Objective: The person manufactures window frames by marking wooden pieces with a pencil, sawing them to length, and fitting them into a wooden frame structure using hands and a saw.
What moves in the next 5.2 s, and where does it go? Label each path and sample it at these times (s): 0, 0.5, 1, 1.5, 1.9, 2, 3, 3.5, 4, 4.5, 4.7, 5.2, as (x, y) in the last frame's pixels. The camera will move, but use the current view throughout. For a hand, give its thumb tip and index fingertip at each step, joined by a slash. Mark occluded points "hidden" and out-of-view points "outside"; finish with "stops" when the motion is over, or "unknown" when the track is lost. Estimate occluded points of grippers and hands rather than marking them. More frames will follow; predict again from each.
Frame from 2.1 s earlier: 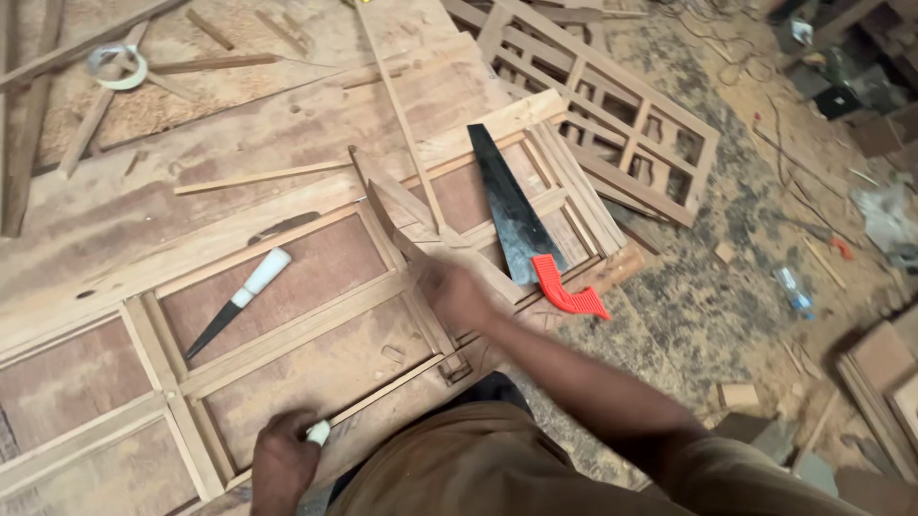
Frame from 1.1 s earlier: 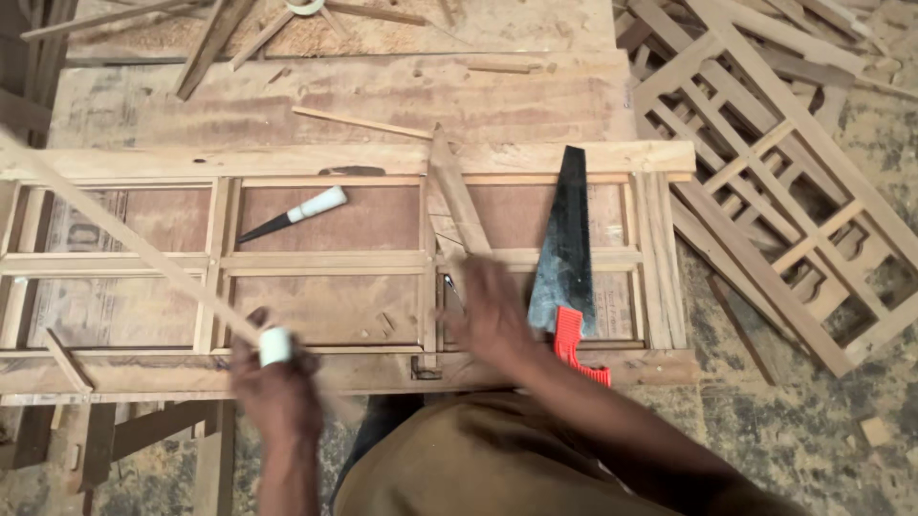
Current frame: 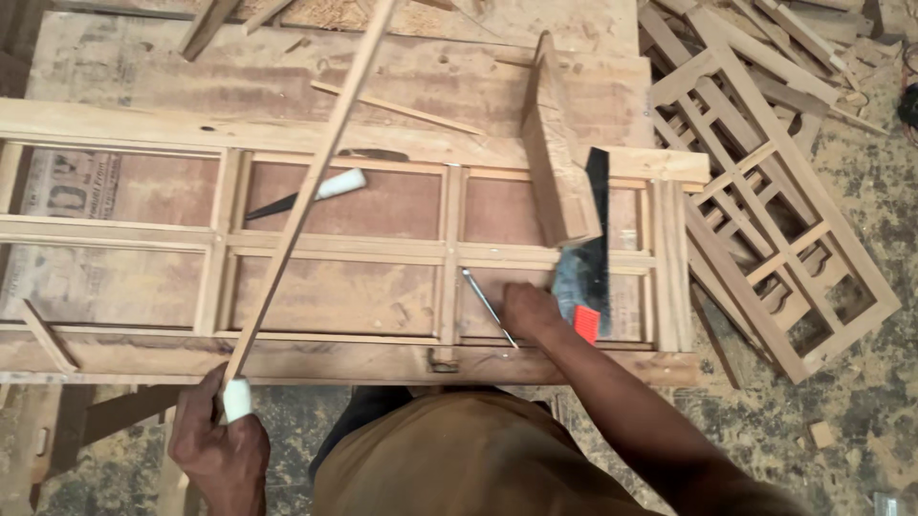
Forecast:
blue pencil: (489, 307) (489, 307) (476, 305) (511, 279) (492, 275) (484, 276) (494, 220) (495, 223) (500, 225) (497, 223) (507, 219) (479, 248)
long thin wooden strip: (313, 179) (364, 150) (416, 230) (437, 263) (440, 259) (442, 258) (415, 261) (416, 260) (414, 268) (416, 259) (420, 260) (426, 263)
left hand: (236, 392)/(218, 367) (184, 282)/(187, 253) (245, 269)/(252, 246) (308, 267)/(328, 245) (320, 265)/(338, 246) (319, 265)/(338, 245) (327, 289)/(347, 256) (326, 301)/(345, 265) (321, 309)/(341, 271) (320, 294)/(341, 256) (319, 288)/(341, 251) (334, 273)/(353, 241)
right hand: (499, 306)/(511, 299) (497, 306)/(501, 309) (485, 318)/(492, 322) (517, 284)/(516, 287) (505, 268)/(502, 279) (495, 273)/(491, 280) (468, 254)/(471, 251) (471, 259)/(472, 254) (474, 259)/(471, 256) (469, 257)/(468, 253) (482, 241)/(476, 238) (469, 236)/(469, 229)

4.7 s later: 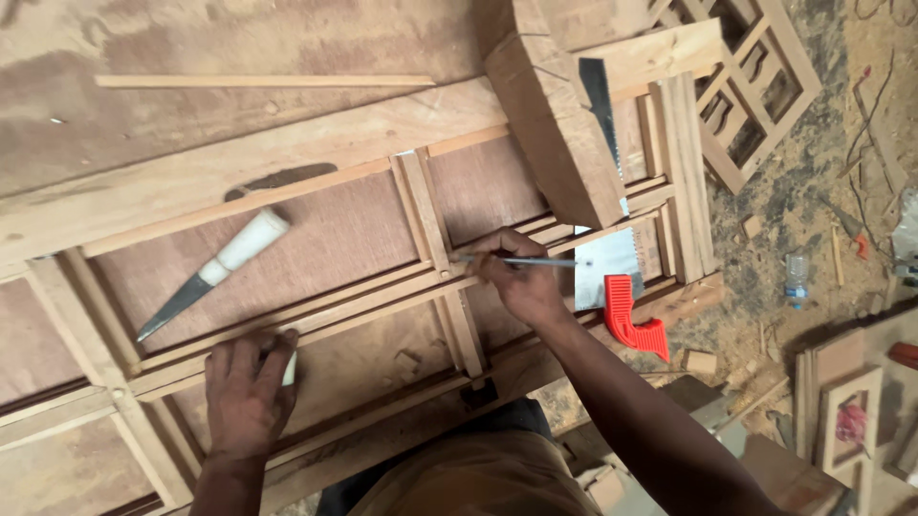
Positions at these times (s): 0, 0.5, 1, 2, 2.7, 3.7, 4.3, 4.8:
hand saw with orange handle: (608, 251) (608, 251) (608, 251) (662, 280) (711, 249) (632, 207) (647, 230) (628, 191)
blue pencil: (524, 261) (512, 347) (541, 332) stops
long thin wooden strip: (402, 304) (409, 311) (369, 339) (557, 138) (498, 130) (484, 123) (481, 129) (491, 124)
left hand: (283, 387)/(293, 334) (301, 381)/(309, 332) (330, 382)/(342, 335) (549, 163)/(562, 127) (518, 148)/(530, 112) (512, 127)/(528, 91) (510, 126)/(525, 88) (514, 130)/(533, 88)
right hand: (478, 264)/(470, 263) (471, 284)/(469, 274) (544, 290)/(551, 265) (709, 363)/(720, 341) (727, 366)/(740, 338) (676, 295)/(651, 278) (710, 317)/(683, 282) (676, 276)/(657, 242)

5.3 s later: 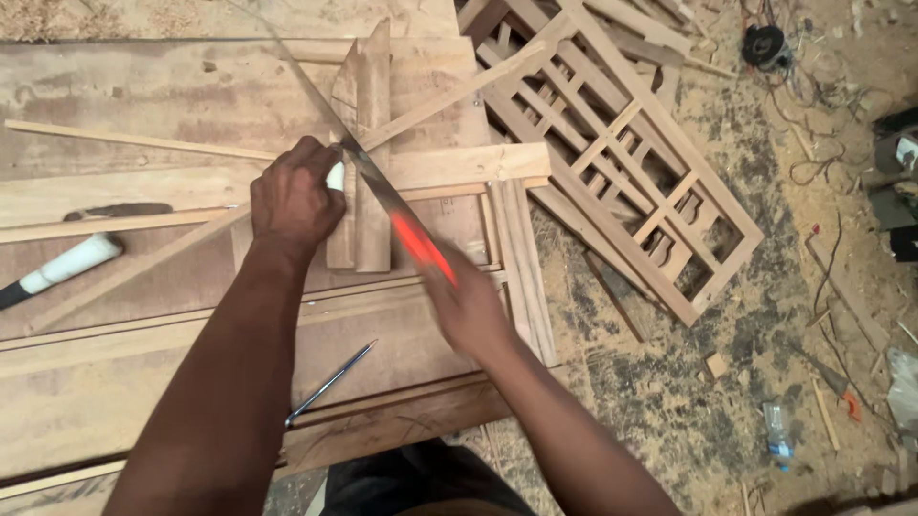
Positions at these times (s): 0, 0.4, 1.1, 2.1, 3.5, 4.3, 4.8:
hand saw with orange handle: (370, 175) (357, 146) (340, 138) (533, 213) (375, 337) stops
long thin wooden strip: (301, 179) (308, 177) (297, 171) outside outside outside (55, 455)
left hand: (330, 180)/(343, 150) (331, 184)/(343, 150) (318, 173)/(333, 140) outside outside (71, 466)/(101, 443) outside
right hand: (427, 267)/(426, 240) (421, 249)/(420, 223) (398, 226)/(396, 197) (545, 300)/(538, 295) outside outside (63, 421)/(103, 426)

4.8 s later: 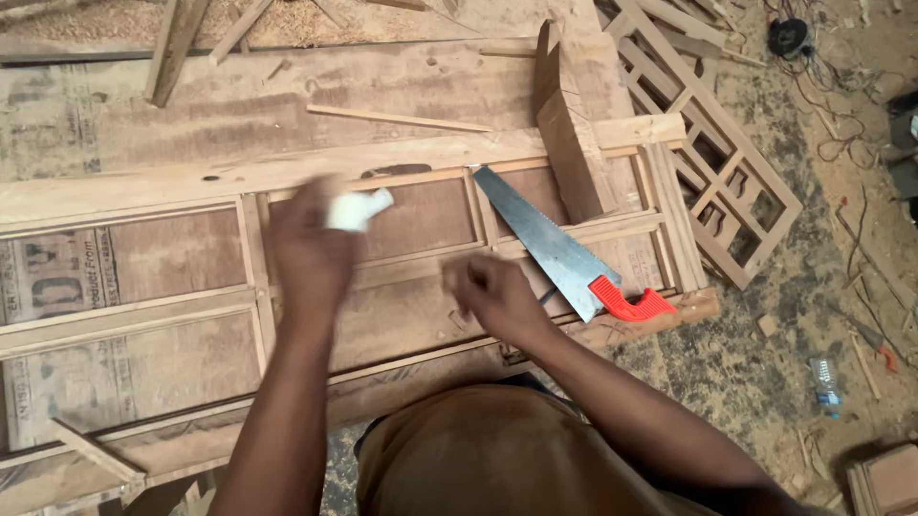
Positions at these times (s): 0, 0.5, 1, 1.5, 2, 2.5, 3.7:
long thin wooden strip: (366, 341) (403, 291) (384, 282) (398, 277) (399, 285) (399, 292) hidden
left hand: (357, 217)/(343, 180) (419, 337)/(415, 315) (331, 298)/(343, 297) (329, 298)/(341, 301) (324, 312)/(338, 314) (322, 318)/(329, 320) (566, 303)/(557, 299)
right hand: (449, 280)/(456, 291) (508, 267)/(501, 273) (481, 265)/(465, 281) (478, 269)/(463, 285) (469, 279)/(464, 289) (465, 277)/(461, 295) (635, 464)/(631, 480)

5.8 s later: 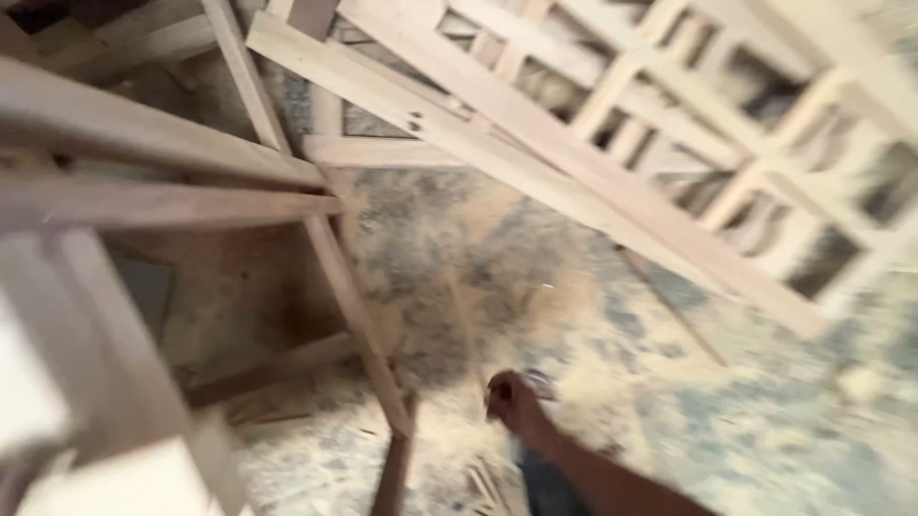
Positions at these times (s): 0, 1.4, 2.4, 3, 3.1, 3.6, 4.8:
shorter thin wooden strip: (468, 337) outside outside outside outside outside outside
left hand: (315, 356)/(274, 316) outside outside outside outside outside outside
right hand: (484, 393)/(488, 389) outside/(69, 226) outside outside outside outside outside

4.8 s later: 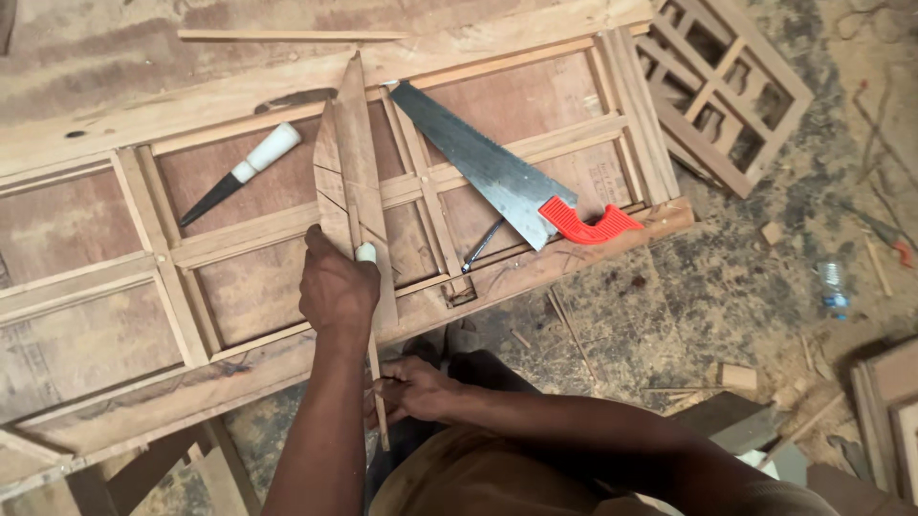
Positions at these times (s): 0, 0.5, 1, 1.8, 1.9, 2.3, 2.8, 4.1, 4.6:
hand saw with orange handle: (502, 179) (502, 179) (506, 184) (432, 254) (421, 267) (391, 264) (382, 249) (455, 285) (448, 289)
shorter thin wooden strip: (370, 337) (367, 325) (364, 300) (351, 234) (351, 236) (353, 236) (351, 241) (360, 236) (352, 240)
left hand: (371, 250)/(311, 226) (368, 248)/(326, 247) (362, 254)/(320, 253) (362, 261)/(321, 256) (360, 264)/(322, 256) (369, 256)/(325, 255) (367, 262)/(323, 259) (367, 257)/(327, 255) (357, 271)/(322, 263)
right hand: (376, 383)/(363, 392) (373, 383)/(375, 395) (597, 250)/(587, 212) (525, 320)/(508, 286) (521, 329)/(500, 293) (473, 319)/(461, 283) (455, 303)/(439, 271) (532, 358)/(515, 323) (524, 366)/(507, 326)

